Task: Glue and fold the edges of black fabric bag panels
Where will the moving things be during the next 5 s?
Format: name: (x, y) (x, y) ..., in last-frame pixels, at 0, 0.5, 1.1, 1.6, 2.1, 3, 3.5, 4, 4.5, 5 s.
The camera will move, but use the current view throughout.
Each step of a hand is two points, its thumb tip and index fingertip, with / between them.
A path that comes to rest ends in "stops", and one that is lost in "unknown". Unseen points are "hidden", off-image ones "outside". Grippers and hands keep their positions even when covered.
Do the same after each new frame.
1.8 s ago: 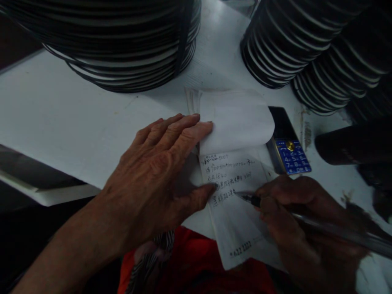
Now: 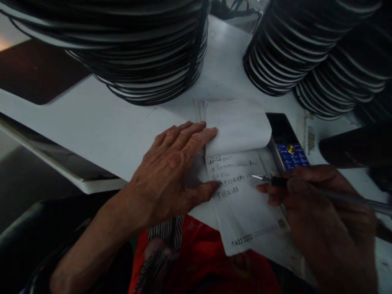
clear ballpoint pen with black grip: (328, 194) (328, 211) (327, 222) (335, 225) (344, 229) (319, 224) (319, 223) (319, 221) (319, 220) (359, 224)
right hand: (289, 178)/(288, 181) (278, 193)/(282, 188) (269, 203)/(274, 205) (272, 199)/(281, 206) (273, 201)/(283, 214) (266, 198)/(272, 207) unknown

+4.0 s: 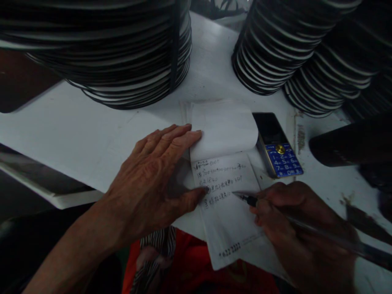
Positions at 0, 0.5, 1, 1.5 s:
clear ballpoint pen with black grip: (309, 230) (310, 228) (351, 233) (261, 159)
left hand: (201, 190)/(198, 136) (203, 192)/(202, 136) (196, 191)/(197, 135) (183, 147)/(171, 112)

